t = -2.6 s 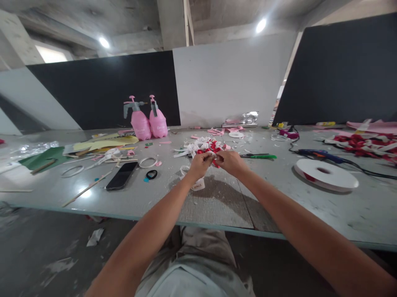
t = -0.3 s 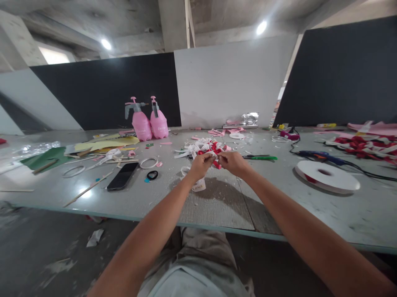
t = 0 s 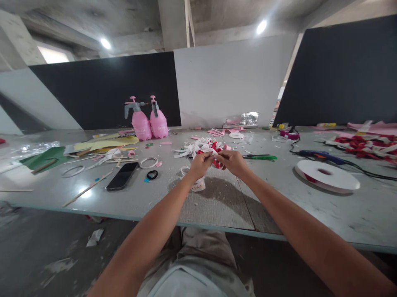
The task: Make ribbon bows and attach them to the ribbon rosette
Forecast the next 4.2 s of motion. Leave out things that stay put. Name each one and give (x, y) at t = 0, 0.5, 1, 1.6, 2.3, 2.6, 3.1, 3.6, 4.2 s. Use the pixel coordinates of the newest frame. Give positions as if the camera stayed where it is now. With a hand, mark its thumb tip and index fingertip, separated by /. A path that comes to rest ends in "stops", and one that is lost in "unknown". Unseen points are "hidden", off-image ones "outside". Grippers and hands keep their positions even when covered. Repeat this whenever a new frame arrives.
right hand: (215, 155)/(217, 162) (218, 151)/(220, 156) (218, 151)/(220, 157) (253, 134)/(251, 142) (258, 134)/(260, 135) (218, 155)/(222, 162) (217, 160)/(220, 159) (225, 156)/(221, 156) (219, 158)/(216, 159)

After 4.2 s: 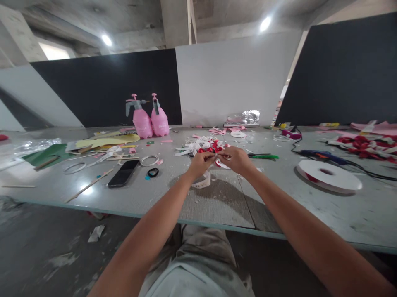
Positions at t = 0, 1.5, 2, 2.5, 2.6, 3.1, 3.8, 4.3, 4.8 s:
white printed ribbon strip: (205, 181) (205, 180) (205, 177) (207, 176) (206, 177) (207, 176) (210, 176) stops
left hand: (219, 157)/(219, 160) (218, 158)/(218, 161) (215, 156)/(216, 158) (218, 156)/(217, 155) (218, 155)/(217, 156) (213, 150)/(214, 155) (215, 152)/(212, 158) (218, 153)/(217, 157) (219, 156)/(219, 156)
right hand: (220, 156)/(218, 158) (220, 158)/(218, 159) (236, 148)/(233, 151) (218, 151)/(219, 158) (217, 151)/(219, 157) (215, 153)/(220, 158) (216, 157)/(222, 161) (219, 152)/(224, 159) (220, 154)/(217, 154)

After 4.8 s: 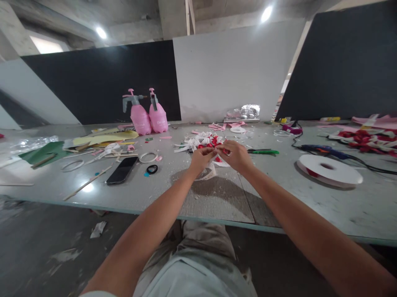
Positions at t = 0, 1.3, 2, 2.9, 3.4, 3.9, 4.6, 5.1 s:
right hand: (219, 150)/(216, 150) (221, 152)/(217, 153) (221, 155)/(217, 154) (221, 153)/(216, 152) (218, 150)/(216, 154) (217, 151)/(220, 153) (215, 155)/(213, 157) (216, 155)/(214, 156)

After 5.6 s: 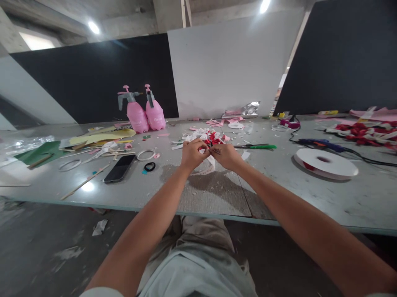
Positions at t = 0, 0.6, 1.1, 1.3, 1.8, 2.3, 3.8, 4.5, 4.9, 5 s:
left hand: (209, 150)/(208, 151) (205, 141)/(203, 144) (203, 141)/(205, 147) (211, 147)/(209, 147) (205, 140)/(204, 146) (210, 144)/(205, 147) (206, 148)/(206, 150) (208, 141)/(202, 150) (209, 142)/(207, 152) (211, 144)/(211, 152)
right hand: (211, 151)/(209, 154) (213, 146)/(213, 151) (212, 149)/(211, 152) (212, 149)/(210, 151) (209, 149)/(211, 156) (209, 147)/(209, 151) (211, 152)/(208, 155) (209, 148)/(210, 149) stops

